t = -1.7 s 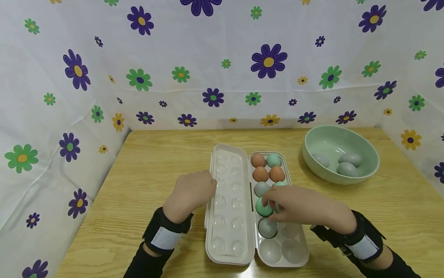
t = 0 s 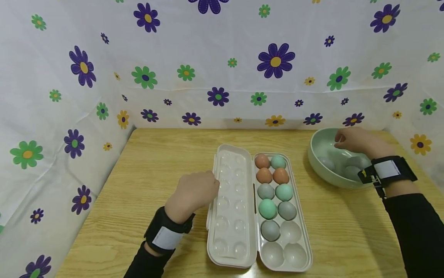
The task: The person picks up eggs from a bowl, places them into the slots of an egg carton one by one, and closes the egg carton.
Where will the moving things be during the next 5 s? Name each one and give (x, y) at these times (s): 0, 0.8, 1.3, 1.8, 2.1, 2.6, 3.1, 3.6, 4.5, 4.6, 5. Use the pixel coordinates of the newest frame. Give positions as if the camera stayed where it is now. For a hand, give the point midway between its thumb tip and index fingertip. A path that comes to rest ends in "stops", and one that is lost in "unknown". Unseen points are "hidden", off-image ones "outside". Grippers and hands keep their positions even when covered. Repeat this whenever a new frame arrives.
gray egg: (356, 162) (356, 162) (355, 164) (354, 164) (353, 164) (344, 158) (343, 151) (340, 151) (337, 152) (336, 152) (332, 159)
right hand: (323, 144) (335, 159) (333, 159) (331, 160) (330, 160) (327, 157) (326, 150) (324, 149) (320, 151) (319, 152) (316, 158)

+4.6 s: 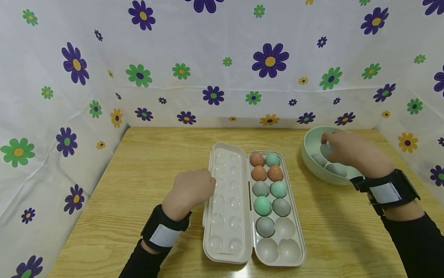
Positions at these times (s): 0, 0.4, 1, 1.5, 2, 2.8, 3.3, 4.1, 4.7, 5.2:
gray egg: (328, 150) (324, 156) (314, 167) (308, 178) (298, 193) (281, 218) (282, 226) stops
right hand: (312, 150) (309, 156) (298, 167) (291, 179) (282, 192) (270, 217) (270, 223) stops

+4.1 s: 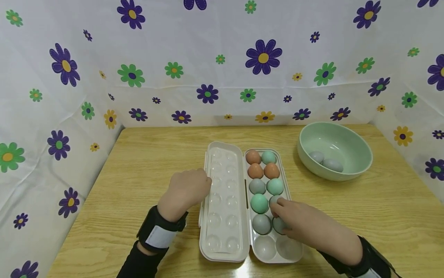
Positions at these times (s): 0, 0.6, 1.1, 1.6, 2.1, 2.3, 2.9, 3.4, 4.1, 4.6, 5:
right hand: (268, 221) (268, 222) (268, 222) (269, 222) (268, 222) (267, 221) (267, 218) (268, 198) (278, 166) (288, 150) (294, 146)

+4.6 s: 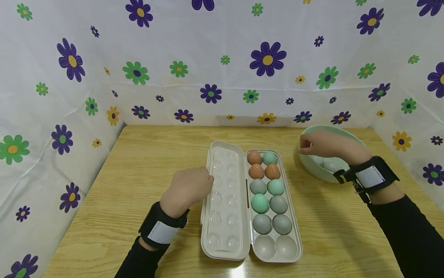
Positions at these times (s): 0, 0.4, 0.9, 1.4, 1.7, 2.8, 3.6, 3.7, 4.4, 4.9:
gray egg: (316, 159) (316, 159) (316, 159) (319, 161) (321, 160) (320, 153) (320, 151) stops
right hand: (289, 151) (296, 147) (299, 152) (299, 158) (302, 160) (303, 156) (304, 155) stops

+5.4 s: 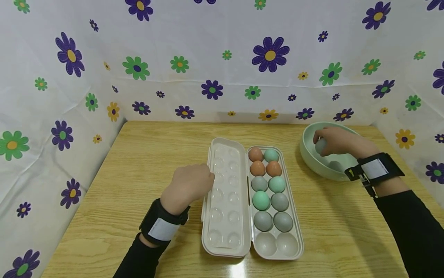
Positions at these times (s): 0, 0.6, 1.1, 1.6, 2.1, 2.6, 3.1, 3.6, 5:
gray egg: (323, 146) (324, 147) (323, 149) (321, 153) (312, 160) (303, 169) (294, 182) (280, 202) (265, 242)
right hand: (306, 149) (307, 149) (306, 152) (303, 155) (294, 162) (285, 171) (277, 183) (269, 203) (255, 240)

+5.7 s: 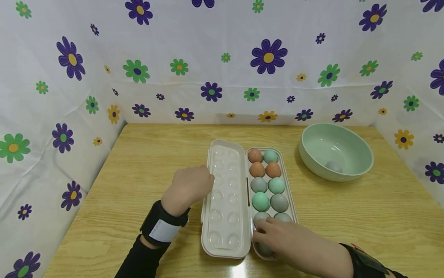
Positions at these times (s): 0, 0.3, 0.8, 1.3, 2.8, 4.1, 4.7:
right hand: (254, 241) (254, 242) (252, 241) (252, 240) (253, 239) (267, 182) (283, 160)

